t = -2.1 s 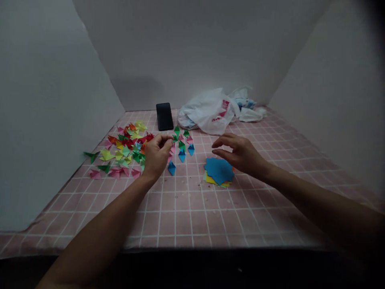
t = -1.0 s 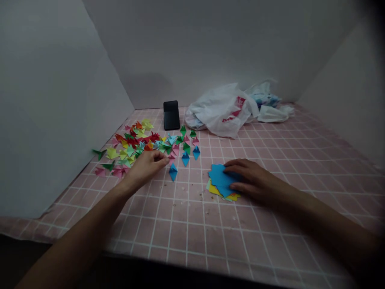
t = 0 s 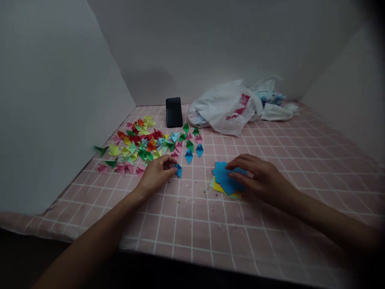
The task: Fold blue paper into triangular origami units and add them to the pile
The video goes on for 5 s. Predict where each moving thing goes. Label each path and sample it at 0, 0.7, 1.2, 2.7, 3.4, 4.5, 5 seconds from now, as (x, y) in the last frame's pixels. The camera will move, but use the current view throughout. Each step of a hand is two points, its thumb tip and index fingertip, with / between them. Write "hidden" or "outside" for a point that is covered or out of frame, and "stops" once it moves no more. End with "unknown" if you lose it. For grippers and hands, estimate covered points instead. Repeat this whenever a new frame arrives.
right hand: (229, 172)/(223, 173) (183, 166)/(181, 171) stops

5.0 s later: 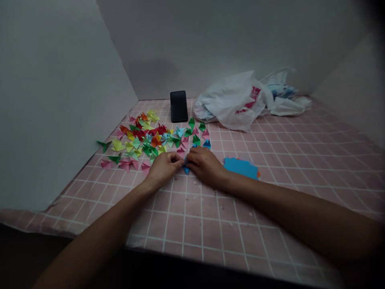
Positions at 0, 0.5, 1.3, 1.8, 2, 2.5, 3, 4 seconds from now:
left hand: (184, 161)/(182, 167) (178, 164)/(182, 168) (159, 142)/(162, 141) (163, 145)/(165, 143) (171, 149)/(172, 147) (171, 161)/(173, 159) (178, 162)/(177, 163) (177, 162)/(182, 161)
right hand: (189, 164)/(189, 168) (187, 163)/(188, 168) (187, 160)/(183, 159) (244, 176)/(234, 169) (245, 175)/(236, 170) (239, 172)/(241, 174) (239, 171)/(241, 173) (243, 170)/(240, 171)

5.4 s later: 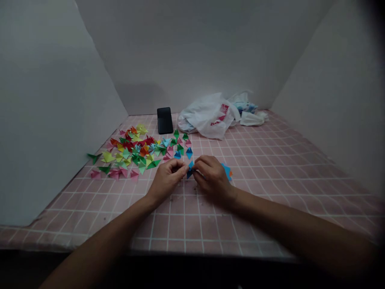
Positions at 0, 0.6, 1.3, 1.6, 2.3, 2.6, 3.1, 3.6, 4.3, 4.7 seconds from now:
left hand: (190, 166)/(187, 173) (190, 165)/(184, 175) (189, 170)/(188, 168) (190, 170)/(188, 170) (187, 170)/(189, 169) (187, 170)/(190, 169) (187, 173)/(187, 172) (185, 171)/(185, 169) (179, 174)/(185, 172) (180, 173)/(184, 173)
right hand: (195, 168)/(194, 175) (195, 169)/(194, 175) (194, 169)/(194, 174) (193, 170)/(194, 175) (195, 168)/(192, 170) (194, 169)/(191, 170) (192, 171)/(188, 173) (192, 171)/(190, 171) (194, 167)/(191, 168) (196, 162)/(195, 164)

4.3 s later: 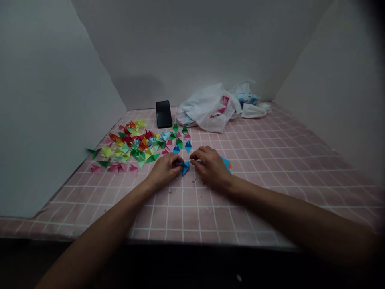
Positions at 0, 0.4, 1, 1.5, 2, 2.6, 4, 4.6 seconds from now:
folded blue origami unit: (185, 168) (185, 168) (178, 164) (180, 164) (180, 164) hidden hidden hidden
blue square paper sheet: (226, 163) (226, 163) (226, 163) (226, 163) (216, 166) (221, 152) (213, 159) (214, 158)
left hand: (178, 168)/(183, 165) (179, 166)/(183, 167) (172, 163)/(179, 159) (164, 144)/(165, 143) (187, 155)/(185, 161) (191, 146)/(192, 145) (200, 160)/(203, 159) (199, 159)/(202, 159)
right hand: (192, 160)/(190, 161) (195, 155)/(193, 157) (212, 142)/(211, 146) (220, 171)/(220, 172) (227, 172)/(225, 175) (227, 145)/(228, 151) (214, 167)/(215, 170) (212, 164)/(214, 168)

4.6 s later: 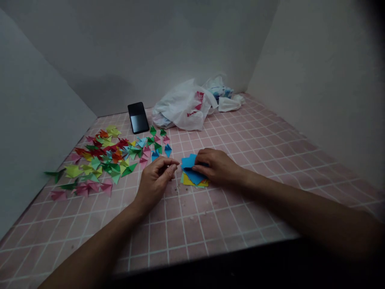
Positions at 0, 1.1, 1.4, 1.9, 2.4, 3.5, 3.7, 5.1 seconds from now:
blue square paper sheet: (190, 163) (188, 165) (189, 164) (198, 169) (185, 171) (185, 164) (187, 171) (187, 168)
left hand: (175, 166)/(180, 165) (175, 166)/(179, 165) (175, 166)/(179, 165) (173, 162)/(177, 160) (178, 165)/(172, 171) (178, 171)/(177, 173) (172, 171)/(175, 172) (179, 166)/(174, 175)
right hand: (192, 167)/(196, 170) (190, 175)/(194, 172) (191, 171)/(194, 172) (201, 150)/(211, 160) (191, 166)/(195, 167) (193, 170)/(196, 170) (196, 168)/(194, 167) (197, 155)/(198, 169)

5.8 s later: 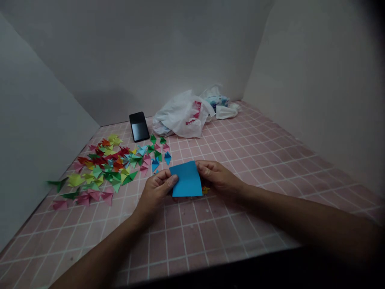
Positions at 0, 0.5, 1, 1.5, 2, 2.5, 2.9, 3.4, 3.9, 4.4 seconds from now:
blue square paper sheet: (186, 179) (189, 178) (189, 177) (189, 178) (190, 172) (188, 173) (187, 175) (184, 173) (186, 183) (186, 183)
left hand: (180, 175)/(175, 183) (174, 172)/(174, 183) (178, 173)/(177, 181) (177, 173)/(179, 180) (183, 180)/(180, 182) (184, 183)/(174, 182) (185, 185)/(181, 180) (188, 186)/(182, 185) (189, 189)/(185, 185) (189, 189)/(183, 189)
right hand: (194, 164)/(194, 179) (189, 170)/(191, 173) (188, 169)/(189, 173) (188, 171)/(187, 173) (191, 166)/(192, 172) (190, 169)/(193, 177) (188, 171)/(192, 179) (189, 188)/(190, 191) (187, 189)/(191, 190) (187, 191)/(190, 194)

